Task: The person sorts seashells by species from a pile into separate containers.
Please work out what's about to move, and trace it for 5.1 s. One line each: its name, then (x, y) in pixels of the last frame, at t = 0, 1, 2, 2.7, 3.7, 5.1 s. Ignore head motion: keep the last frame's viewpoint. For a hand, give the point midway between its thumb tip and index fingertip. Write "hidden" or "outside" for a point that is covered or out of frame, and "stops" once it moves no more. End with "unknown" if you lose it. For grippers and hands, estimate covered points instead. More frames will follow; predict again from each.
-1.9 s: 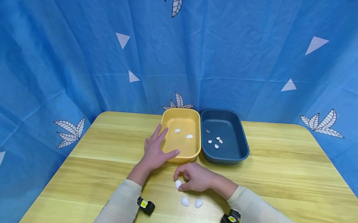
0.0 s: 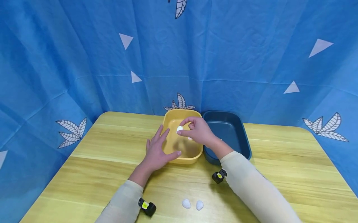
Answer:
white seashell: (180, 129) (177, 143) stops
white seashell: (186, 203) (186, 203) (186, 203) (186, 203) (186, 204) (187, 180)
right hand: (180, 129) (180, 129) (187, 164) (188, 191) (189, 203) (189, 180)

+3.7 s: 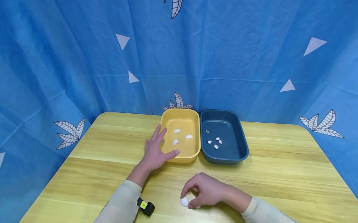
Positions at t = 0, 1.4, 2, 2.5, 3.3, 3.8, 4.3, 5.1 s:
white seashell: (184, 202) (184, 178) (183, 131) (185, 115) (185, 119) (187, 131) stops
right hand: (187, 202) (186, 178) (185, 133) (187, 117) (186, 120) (187, 119) (187, 129) (196, 180)

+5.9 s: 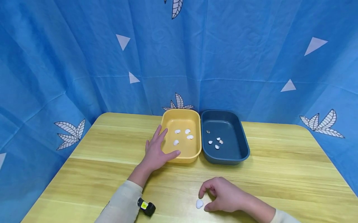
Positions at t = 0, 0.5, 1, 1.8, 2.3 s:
white seashell: (199, 204) (200, 207) (198, 203) (186, 151) (182, 128)
right hand: (204, 203) (202, 206) (200, 202) (189, 152) (183, 129)

